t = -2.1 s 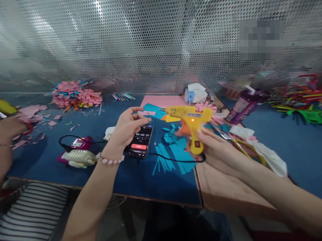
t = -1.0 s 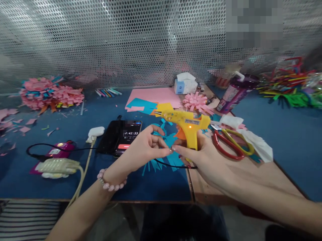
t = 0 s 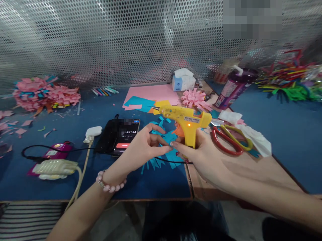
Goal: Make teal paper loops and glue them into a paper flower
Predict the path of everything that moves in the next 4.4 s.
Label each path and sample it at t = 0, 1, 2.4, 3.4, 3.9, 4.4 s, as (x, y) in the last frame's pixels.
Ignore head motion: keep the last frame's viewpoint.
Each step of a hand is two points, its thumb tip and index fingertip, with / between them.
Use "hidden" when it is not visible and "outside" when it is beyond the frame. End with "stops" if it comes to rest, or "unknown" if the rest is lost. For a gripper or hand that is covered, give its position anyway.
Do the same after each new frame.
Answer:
yellow hot glue gun: (188, 120) (188, 139) stops
thin teal paper strip: (172, 147) (144, 125) (149, 130) stops
left hand: (172, 147)/(164, 134) (144, 124)/(133, 116) (147, 128)/(138, 120) stops
right hand: (172, 142)/(182, 139) (178, 151)/(181, 159) (180, 152)/(182, 161) (180, 152)/(182, 160) (179, 151)/(182, 159) (178, 152)/(180, 158)

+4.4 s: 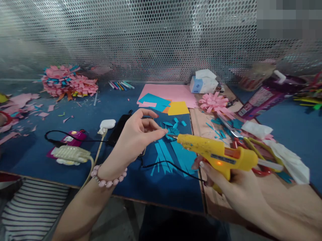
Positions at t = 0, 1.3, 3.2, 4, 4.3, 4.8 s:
yellow hot glue gun: (217, 153) (214, 152) (87, 111) stops
thin teal paper strip: (168, 132) (167, 131) (151, 122) (216, 171) (214, 158) (214, 158)
left hand: (167, 129)/(157, 118) (167, 129)/(158, 115) (148, 121)/(142, 104) (218, 170)/(211, 154) (211, 160)/(210, 155) (212, 158)/(211, 156)
right hand: (200, 162)/(200, 168) (201, 162)/(202, 172) (141, 95)/(141, 99) (220, 167)/(218, 170) (220, 156)/(220, 161) (220, 159)/(219, 165)

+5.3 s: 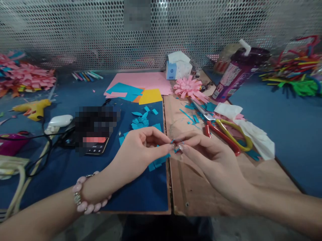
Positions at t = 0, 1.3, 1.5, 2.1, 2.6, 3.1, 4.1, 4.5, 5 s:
left hand: (175, 146)/(171, 145) (177, 148)/(172, 147) (178, 148)/(172, 146) (178, 149)/(173, 147) (179, 149)/(172, 144) (178, 150)/(171, 141) (176, 149)/(168, 137) (176, 151)/(168, 139) (177, 153)/(169, 140)
right hand: (181, 146)/(179, 152) (181, 147)/(180, 152) (181, 147)/(180, 151) (182, 147)/(181, 151) (181, 147)/(180, 151) (181, 148)/(180, 153) (182, 146)/(176, 145) (182, 143)/(177, 140) (181, 144)/(177, 144)

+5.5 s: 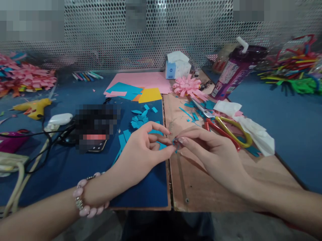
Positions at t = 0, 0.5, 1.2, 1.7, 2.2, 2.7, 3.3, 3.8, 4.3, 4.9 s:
left hand: (176, 148)/(168, 136) (177, 147)/(168, 136) (177, 147)/(168, 137) (177, 148)/(169, 138) (178, 150)/(171, 139) (174, 152)/(171, 139) (174, 152)/(170, 137) (176, 150)/(170, 135) (176, 146)/(167, 133) (175, 145)/(168, 128)
right hand: (179, 139)/(176, 142) (183, 136)/(175, 138) (180, 140)/(176, 141) (180, 140)/(177, 144) (178, 141)/(173, 143) (175, 143)/(171, 145) (175, 143)/(172, 150) (176, 143)/(172, 145) stops

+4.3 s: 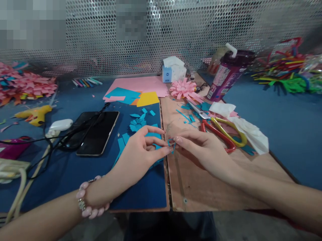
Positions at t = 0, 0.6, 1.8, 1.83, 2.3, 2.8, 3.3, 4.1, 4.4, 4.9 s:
thin teal paper strip: (172, 145) (172, 144) (169, 146) (169, 146) (167, 154) (170, 160) (171, 158) (170, 158) (170, 157) (168, 147)
left hand: (172, 147)/(164, 135) (171, 147)/(164, 130) (172, 145)/(167, 132) (172, 145)/(167, 132) (171, 152)/(170, 138) (172, 161)/(170, 141) (172, 161)/(171, 142) (172, 160)/(172, 143) (170, 158)/(171, 142) (168, 146)/(165, 131)
right hand: (175, 138)/(173, 146) (174, 138)/(171, 145) (179, 147)/(170, 145) (180, 150)/(170, 147) (173, 163)/(168, 158) (172, 172)/(169, 164) (171, 173)/(169, 167) (179, 172)/(169, 170) (180, 171)/(168, 172) (171, 160)/(170, 148)

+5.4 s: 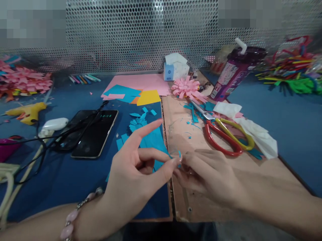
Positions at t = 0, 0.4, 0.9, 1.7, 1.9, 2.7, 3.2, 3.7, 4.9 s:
thin teal paper strip: (178, 158) (180, 158) (179, 158) (179, 157) (179, 157) (175, 152) (173, 159) (129, 124) (118, 124)
left hand: (178, 165)/(155, 122) (182, 165)/(158, 124) (179, 164)/(163, 127) (180, 158)/(165, 128) (180, 158)/(164, 127) (172, 147)/(175, 140) (172, 154)/(167, 158) (129, 124)/(127, 130) (97, 207)/(110, 176)
right hand: (176, 163)/(187, 174) (180, 165)/(187, 178) (181, 165)/(188, 180) (183, 168)/(188, 181) (183, 167)/(187, 180) (179, 165)/(183, 181) (176, 167)/(193, 184) (173, 177)/(164, 179) (176, 178)/(162, 162)

